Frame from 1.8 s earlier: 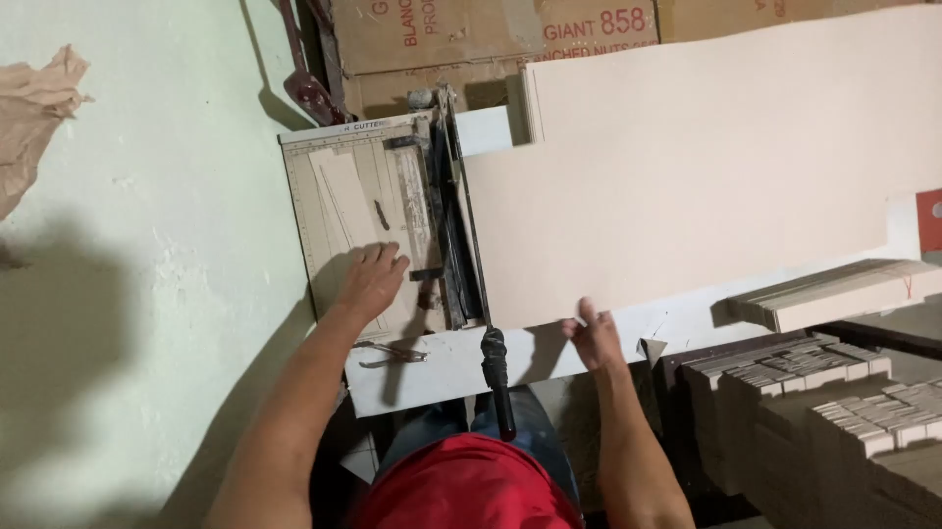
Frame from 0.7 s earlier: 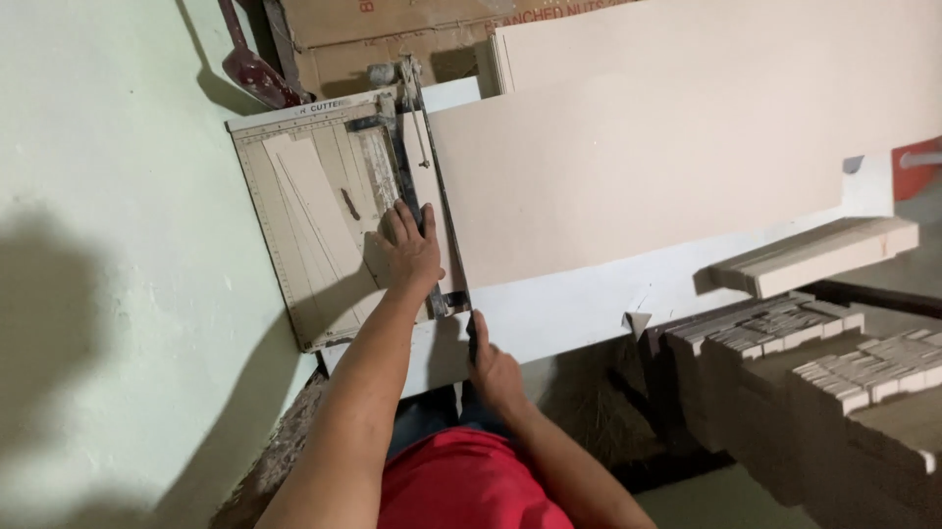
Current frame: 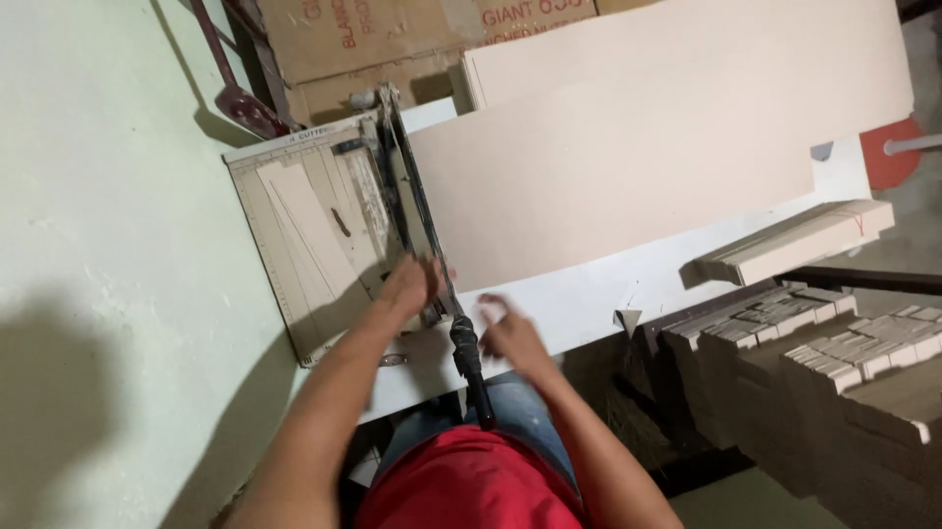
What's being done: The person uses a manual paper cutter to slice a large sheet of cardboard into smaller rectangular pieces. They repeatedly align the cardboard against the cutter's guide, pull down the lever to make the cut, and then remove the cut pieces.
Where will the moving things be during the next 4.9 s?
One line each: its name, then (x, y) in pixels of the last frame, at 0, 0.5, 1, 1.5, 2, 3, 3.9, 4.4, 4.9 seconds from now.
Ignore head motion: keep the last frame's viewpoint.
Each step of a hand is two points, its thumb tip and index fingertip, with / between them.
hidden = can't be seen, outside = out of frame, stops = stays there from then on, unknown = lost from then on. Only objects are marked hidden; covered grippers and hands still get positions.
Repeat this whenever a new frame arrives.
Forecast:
large beige cardboard sheet: (615, 182) (609, 203) (591, 178) (597, 168) (604, 181) (578, 179) (594, 184) (578, 193) (571, 178)
narrow cardboard strip: (417, 223) (315, 243) (314, 243) (314, 243) (314, 243) hidden hidden hidden hidden
narrow cardboard strip: hidden hidden hidden (414, 211) (412, 236) (317, 241) (317, 241) hidden hidden
narrow cardboard strip: hidden hidden hidden hidden hidden hidden (411, 245) (320, 239) (319, 241)
left hand: (454, 281)/(443, 284) (381, 275)/(377, 255) (455, 294)/(410, 223) (427, 287)/(412, 225) (434, 298)/(444, 282) (424, 276)/(404, 219) (437, 295)/(434, 287) (399, 272)/(395, 240) (427, 279)/(406, 225)
right hand: (479, 309)/(477, 299) (532, 285)/(540, 294) (494, 284)/(499, 302) (462, 353)/(470, 314) (545, 264)/(565, 278) (503, 285)/(504, 299) (515, 287)/(528, 285) (518, 283)/(519, 294) (468, 303)/(476, 292)

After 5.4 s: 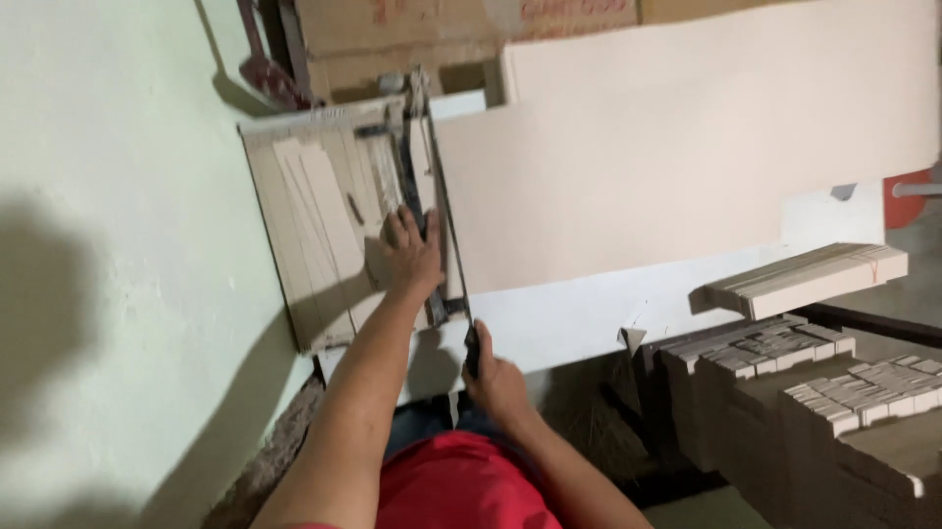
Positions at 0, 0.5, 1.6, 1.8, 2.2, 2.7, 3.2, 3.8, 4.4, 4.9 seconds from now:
large beige cardboard sheet: (608, 191) (608, 191) (620, 208) (603, 202) (592, 194) (600, 201) (600, 201) (589, 211) (578, 189) (585, 197)
paper cutter blade lever with black handle: (462, 279) (463, 284) (466, 298) (466, 298) (466, 298) (463, 277) (468, 297) (468, 297) (468, 297) (463, 279)
narrow cardboard strip: (431, 203) (434, 204) (335, 229) (333, 224) (333, 224) (333, 224) (333, 224) hidden hidden hidden
narrow cardboard strip: hidden hidden hidden hidden hidden (435, 209) (395, 228) (330, 221) stops
left hand: (443, 274)/(430, 214) (440, 275)/(432, 213) (376, 285)/(379, 269) (414, 269)/(407, 238) (446, 278)/(423, 225) (444, 279)/(430, 218) (430, 308)/(428, 309) (432, 258)/(424, 225) (442, 272)/(428, 212) (438, 271)/(425, 210)
right hand: (469, 368)/(482, 321) (470, 368)/(480, 321) (574, 277)/(575, 286) (542, 290)/(545, 297) (519, 292)/(519, 310) (476, 363)/(488, 318) (557, 286)/(578, 294) (538, 292)/(534, 304) (519, 290)/(520, 312) (475, 359)/(482, 315)

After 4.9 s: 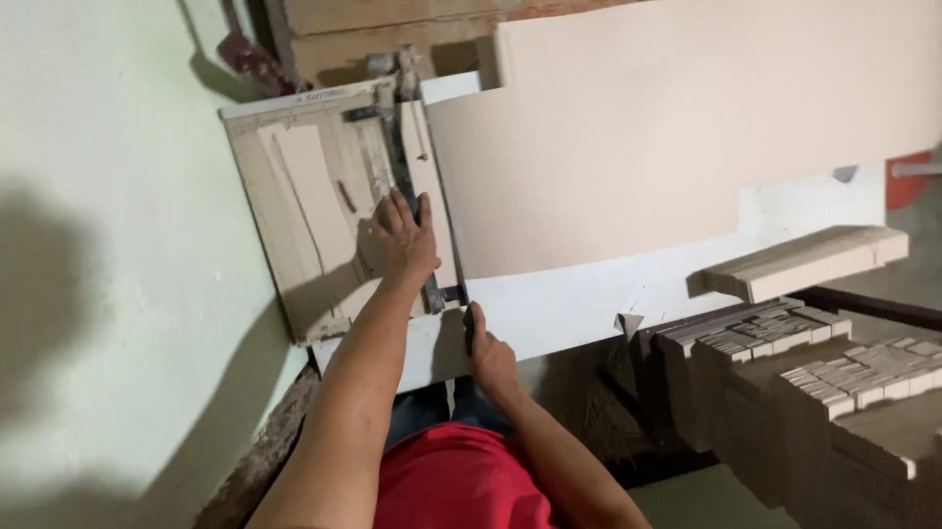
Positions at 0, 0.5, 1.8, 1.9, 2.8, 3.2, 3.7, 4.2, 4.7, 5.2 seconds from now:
large beige cardboard sheet: (584, 176) (584, 176) (570, 190) (570, 189) (573, 195) (588, 191) (740, 167) (652, 179) (601, 186) (575, 220)
paper cutter blade lever with black handle: (461, 267) (462, 293) stops
narrow cardboard strip: (428, 191) (422, 220) (316, 214) (316, 214) (316, 214) hidden hidden hidden hidden hidden
narrow cardboard strip: hidden hidden hidden hidden (427, 219) (365, 238) (310, 215) (314, 207) stops
left hand: (436, 260)/(422, 198) (449, 296)/(437, 298) (445, 274)/(425, 213) (439, 275)/(425, 213) (458, 271)/(455, 287) (383, 305)/(384, 304) (360, 245)/(294, 211) (338, 239)/(297, 229) (364, 273)/(315, 245) (409, 285)/(386, 249)
right hand: (473, 349)/(480, 304) (495, 302)/(488, 311) (527, 275)/(527, 285) (509, 288)/(509, 304) (513, 309)/(510, 304) (586, 266)/(579, 275) (774, 286)/(778, 274) unknown

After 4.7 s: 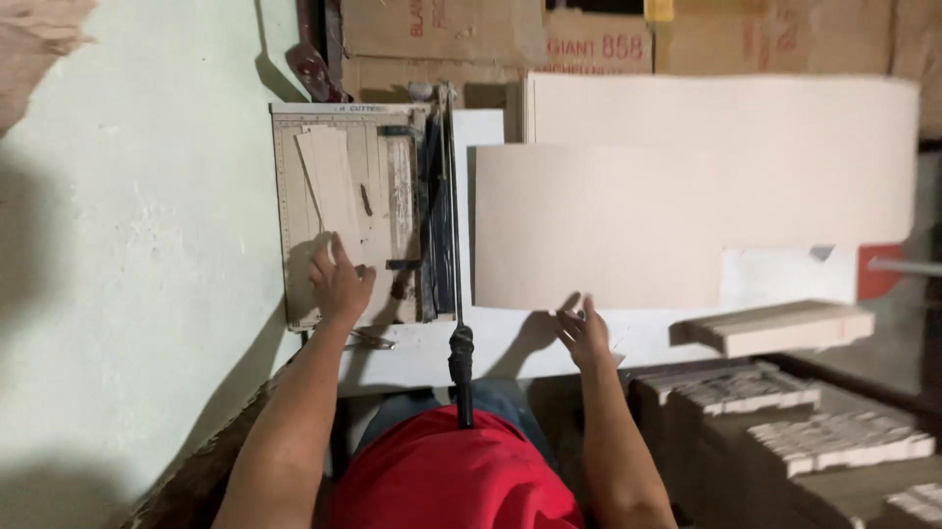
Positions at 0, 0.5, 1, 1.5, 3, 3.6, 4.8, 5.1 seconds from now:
large beige cardboard sheet: (598, 226) (570, 253) (562, 214) (558, 213) (558, 214) (565, 217) (568, 217) (553, 232)
narrow cardboard strip: hidden hidden hidden hidden hidden (443, 212) (342, 210) (335, 207)
left hand: (372, 271)/(332, 239) (412, 288)/(396, 253) (445, 277)/(436, 223) (437, 276)/(433, 221) (442, 286)/(432, 235) (436, 287)/(434, 226) (383, 297)/(387, 296) (389, 266)/(388, 258)
right hand: (588, 293)/(586, 309) (537, 316)/(541, 317) (528, 288)/(529, 290) (431, 380)/(472, 330) (508, 289)/(509, 299) (451, 363)/(466, 323) (541, 287)/(544, 298) (516, 305)/(516, 315)

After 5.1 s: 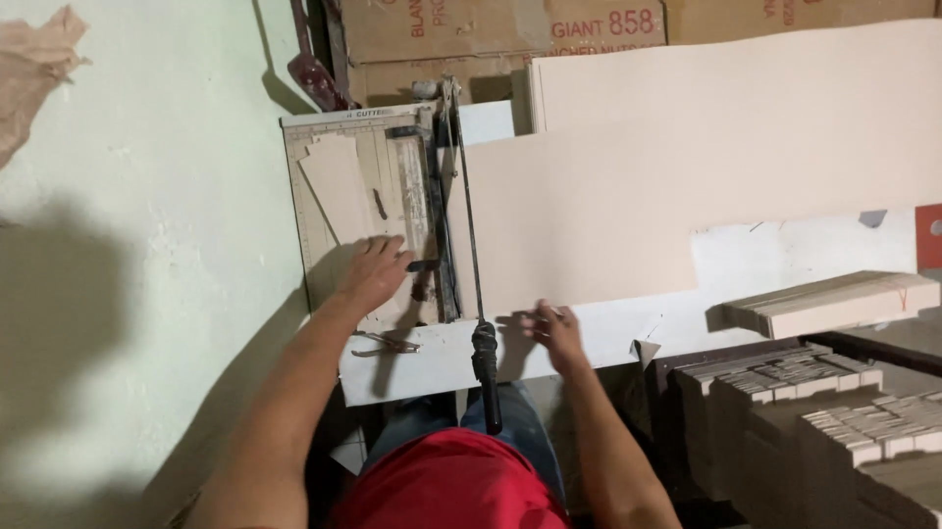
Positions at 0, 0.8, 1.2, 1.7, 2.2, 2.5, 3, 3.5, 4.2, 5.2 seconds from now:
large beige cardboard sheet: (571, 219) (562, 205) (562, 205) (570, 207) (555, 203) (555, 201) (559, 206) (559, 206) (547, 218) (548, 207)
narrow cardboard strip: hidden (450, 214) (453, 216) (367, 237) (366, 230) (366, 230) (366, 230) (366, 230) hidden hidden
narrow cardboard strip: hidden hidden hidden hidden hidden hidden (453, 211) (451, 224) (362, 227) (362, 227)
left hand: (407, 268)/(405, 259) (457, 281)/(449, 221) (476, 272)/(461, 224) (384, 289)/(394, 283) (461, 278)/(446, 223) (447, 281)/(442, 226) (448, 279)/(449, 218) (468, 281)/(467, 282) (444, 276)/(439, 242) (458, 285)/(449, 222)
right hand: (538, 298)/(540, 309) (476, 363)/(493, 320) (480, 348)/(496, 322) (570, 288)/(566, 296) (529, 283)/(528, 294) (469, 355)/(498, 309) (475, 365)/(492, 322) (495, 328)/(497, 321) (526, 297)/(527, 306) (479, 370)/(494, 322)

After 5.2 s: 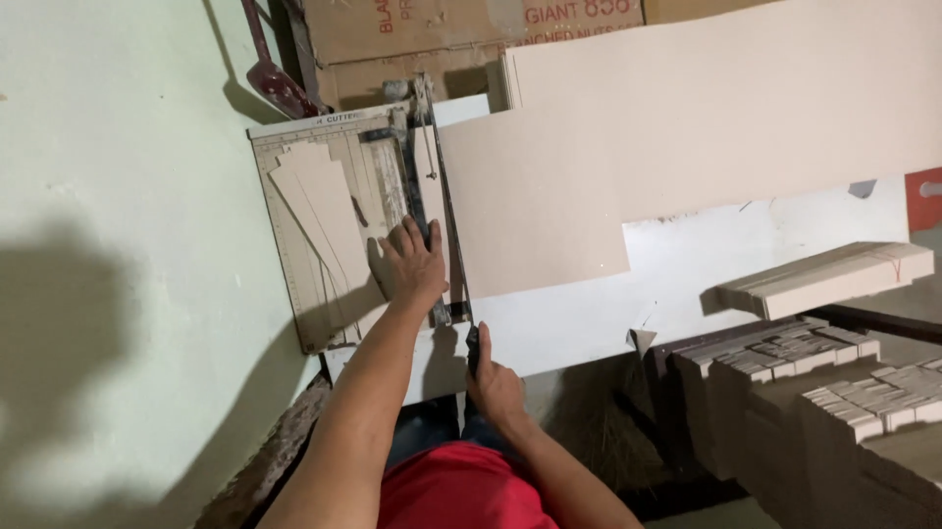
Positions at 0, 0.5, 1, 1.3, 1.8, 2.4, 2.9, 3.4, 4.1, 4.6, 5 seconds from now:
large beige cardboard sheet: (533, 200) (533, 200) (530, 216) (513, 205) (514, 199) (522, 200) (515, 219) (501, 196) (510, 195) stops
narrow cardboard strip: (436, 210) (439, 216) (347, 235) (342, 227) (342, 227) (342, 227) hidden hidden hidden hidden hidden
narrow cardboard strip: hidden hidden hidden hidden hidden (437, 222) (345, 227) (341, 224) (341, 224) (341, 224) hidden
narrow cardboard strip: hidden hidden hidden hidden hidden hidden hidden hidden (434, 201) (434, 209) (346, 235)
left hand: (446, 283)/(432, 220) (447, 283)/(455, 256) (385, 299)/(390, 289) (450, 284)/(434, 235) (444, 281)/(431, 223) (462, 270)/(471, 266) (382, 275)/(389, 267) (463, 288)/(429, 217) (444, 282)/(433, 218) (461, 289)/(464, 266) (378, 300)/(387, 292)
right hand: (473, 369)/(485, 320) (467, 365)/(483, 327) (539, 296)/(538, 305) (516, 285)/(514, 296) (459, 380)/(480, 322) (497, 333)/(493, 324) (525, 294)/(533, 306) (490, 295)/(494, 307) (474, 357)/(484, 316) (498, 315)/(499, 302) (565, 272)/(571, 251)

